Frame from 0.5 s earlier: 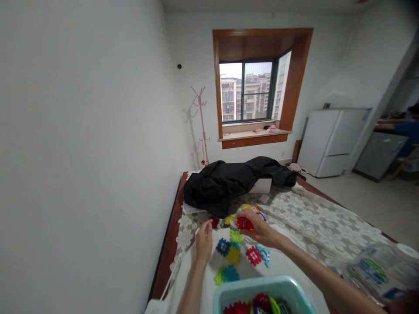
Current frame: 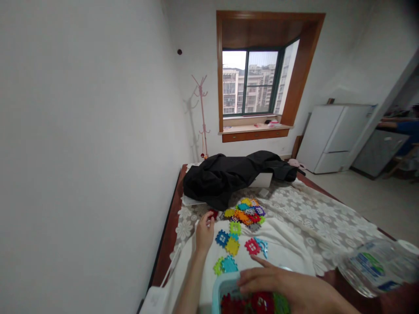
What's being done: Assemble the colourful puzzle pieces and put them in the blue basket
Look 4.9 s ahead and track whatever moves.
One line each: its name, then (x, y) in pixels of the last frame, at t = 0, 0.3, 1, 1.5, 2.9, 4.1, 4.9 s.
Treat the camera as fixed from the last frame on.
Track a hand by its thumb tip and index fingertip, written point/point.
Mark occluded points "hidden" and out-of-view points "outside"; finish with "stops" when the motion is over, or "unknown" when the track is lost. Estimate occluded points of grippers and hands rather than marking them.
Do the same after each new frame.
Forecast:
bunch of yellow, green, orange and purple puzzle pieces: (246, 212) (245, 212) (239, 214) (241, 216) (237, 215) (240, 223) (238, 223)
left hand: (212, 218)/(214, 213) (217, 221)/(213, 212) (224, 223)/(220, 214) (226, 225)/(223, 217) (234, 210)/(228, 208) (235, 212)/(235, 210) (237, 212)/(238, 204)
right hand: outside/(243, 294) (251, 220)/(249, 207) (245, 226)/(243, 211) (250, 216)/(249, 206) (238, 201)/(239, 196) (245, 221)/(243, 215) (243, 235)/(242, 207)

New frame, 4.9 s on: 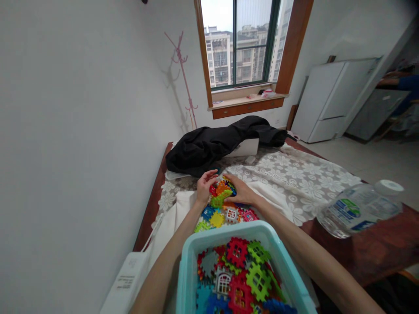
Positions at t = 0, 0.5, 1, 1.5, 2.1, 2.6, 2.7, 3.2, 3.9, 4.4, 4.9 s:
bunch of yellow, green, orange and purple puzzle pieces: (222, 191) (222, 193) (223, 196) (224, 197) (223, 198) (228, 184) (232, 178) (232, 246) (221, 268) stops
lime green puzzle piece: hidden hidden hidden hidden hidden hidden hidden (232, 192) (237, 189) (222, 174) (223, 179)
left hand: (217, 180)/(218, 173) (213, 176)/(218, 174) (219, 180)/(221, 178) (215, 178)/(218, 178) (215, 178)/(220, 180) (211, 175)/(218, 180) (213, 176)/(219, 181) (217, 178)/(219, 180) (216, 191)/(220, 184) (215, 191)/(217, 184) (211, 186)/(215, 179)
right hand: (224, 201)/(223, 175) (223, 203)/(221, 181) (223, 203)/(218, 189) (223, 203)/(217, 191) (223, 205)/(215, 194) (228, 186)/(227, 176) (230, 181)/(230, 170) (230, 265)/(203, 239) (235, 193)/(234, 188) (221, 178)/(219, 172) (220, 183)/(220, 177)

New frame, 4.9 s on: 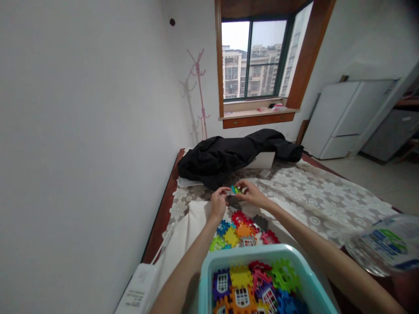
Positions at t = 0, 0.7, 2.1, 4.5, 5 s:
bunch of red, blue and yellow puzzle pieces: (240, 233) (256, 234) (248, 222) hidden hidden
lime green puzzle piece: (238, 190) (263, 214) hidden hidden hidden
teal puzzle piece: (234, 189) (257, 212) hidden hidden hidden
left hand: (225, 197)/(230, 189) (232, 223)/(227, 211) (239, 225)/(234, 204) unknown
right hand: (235, 195)/(234, 188) (255, 221)/(254, 207) (244, 237)/(238, 203) unknown

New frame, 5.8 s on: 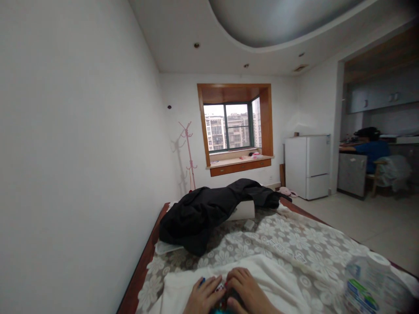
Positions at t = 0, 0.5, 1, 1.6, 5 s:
bunch of red, blue and yellow puzzle pieces: (221, 295) (223, 300) (225, 299) (224, 295) (225, 303)
left hand: (220, 308)/(226, 293) (220, 301)/(222, 284) stops
right hand: (227, 305)/(227, 294) (231, 294)/(223, 283) outside/(219, 285) (223, 298)/(227, 287) (229, 313)/(226, 293)

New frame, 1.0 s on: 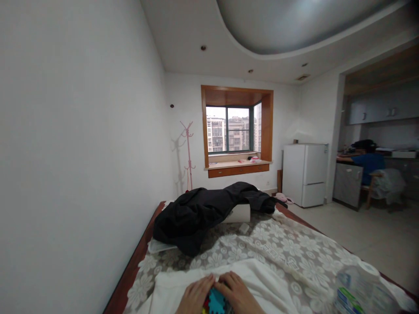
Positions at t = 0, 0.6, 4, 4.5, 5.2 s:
right hand: outside/(210, 287) (214, 301)/(219, 290) outside/(217, 296) outside/(212, 293) outside/(217, 291)

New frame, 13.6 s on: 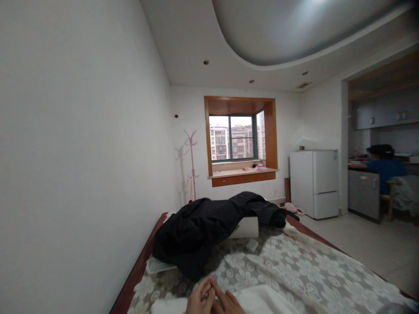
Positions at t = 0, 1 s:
right hand: (211, 309)/(205, 295) outside/(204, 298)

